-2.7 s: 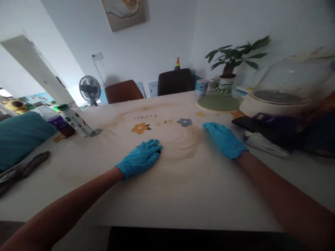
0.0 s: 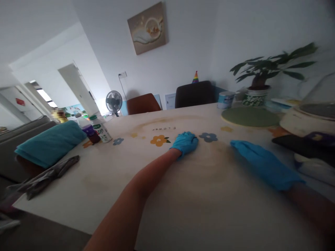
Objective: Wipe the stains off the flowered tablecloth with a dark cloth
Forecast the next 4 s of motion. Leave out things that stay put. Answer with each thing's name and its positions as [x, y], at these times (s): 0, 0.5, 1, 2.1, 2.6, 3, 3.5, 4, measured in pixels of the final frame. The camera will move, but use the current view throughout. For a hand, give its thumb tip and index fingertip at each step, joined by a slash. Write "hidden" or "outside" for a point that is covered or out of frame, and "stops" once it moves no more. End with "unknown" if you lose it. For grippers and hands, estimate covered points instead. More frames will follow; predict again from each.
small dark brown cloth: [194, 139] hidden hidden [205, 138] [162, 151] [110, 150] [127, 151] [200, 162]
left hand: [196, 139]/[194, 140] [165, 130]/[164, 132] [134, 133]/[128, 135] [209, 140]/[206, 137] [161, 156]/[162, 150] [112, 149]/[114, 150] [128, 153]/[129, 148] [200, 167]/[200, 157]
right hand: [245, 159]/[233, 146] [245, 160]/[233, 148] [245, 161]/[233, 150] [237, 149]/[227, 145] [238, 152]/[229, 146] [239, 153]/[231, 148] [240, 157]/[231, 148] [236, 149]/[228, 145]

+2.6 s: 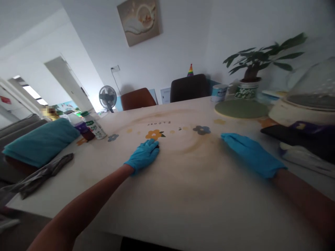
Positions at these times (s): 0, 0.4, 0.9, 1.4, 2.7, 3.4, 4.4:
small dark brown cloth: [157, 145] [105, 146] [122, 147] [194, 153] [160, 144] [157, 132] [180, 111]
left hand: [156, 149]/[157, 144] [107, 145]/[109, 147] [124, 148]/[124, 143] [194, 158]/[193, 149] [119, 138]/[125, 137] [119, 143]/[126, 141] unknown
right hand: [229, 142]/[221, 137] [229, 143]/[222, 139] [231, 147]/[223, 139] [227, 139]/[220, 136] [194, 137]/[191, 135] [155, 136]/[153, 133] [179, 112]/[179, 112]

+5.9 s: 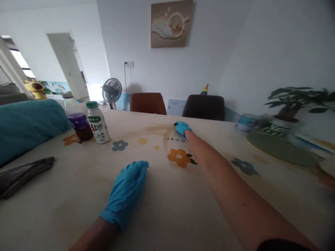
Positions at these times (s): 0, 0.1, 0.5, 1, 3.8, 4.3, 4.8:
small dark brown cloth: [176, 125] [173, 128] [157, 138] [170, 165] [125, 164] [179, 136] [196, 134]
left hand: [141, 169]/[145, 166] [141, 168]/[146, 167] [139, 166]/[145, 164] [135, 164]/[142, 162] [111, 150]/[109, 143] [118, 155]/[120, 146] [121, 157]/[122, 146]

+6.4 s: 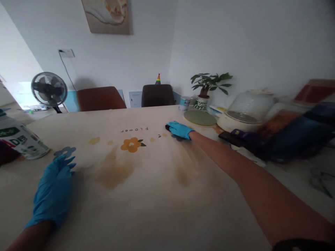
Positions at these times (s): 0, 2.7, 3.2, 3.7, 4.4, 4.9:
small dark brown cloth: [168, 128] [196, 149] [150, 176] [76, 185] [124, 203] [73, 168]
right hand: [168, 129]/[165, 126] [198, 150]/[188, 145] [151, 180]/[147, 168] [73, 192]/[78, 189] [123, 212]/[115, 206] [70, 169]/[74, 164]

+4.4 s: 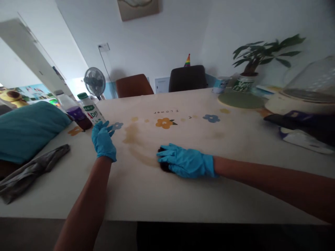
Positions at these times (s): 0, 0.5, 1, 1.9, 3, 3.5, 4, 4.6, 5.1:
small dark brown cloth: [164, 162] [124, 138] [163, 115] [202, 128] hidden [190, 122] [168, 127] [142, 133] [142, 129]
left hand: [107, 128]/[103, 123] [109, 129]/[105, 123] [110, 129]/[106, 123] [117, 132]/[112, 125] [117, 131]/[112, 124] [118, 129]/[112, 124] [150, 135]/[146, 125] [146, 132]/[144, 132] [121, 128]/[117, 121]
right hand: [164, 167]/[157, 164] [122, 137]/[124, 136] [162, 113]/[162, 114] [199, 118]/[196, 120] unknown

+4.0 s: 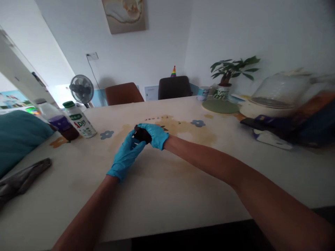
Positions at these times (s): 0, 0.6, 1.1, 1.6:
small dark brown cloth: [159, 133] [134, 140] [134, 137] [134, 134]
left hand: [143, 141]/[137, 132] [138, 139]/[136, 139] [112, 136]/[107, 129] [111, 139]/[106, 129]

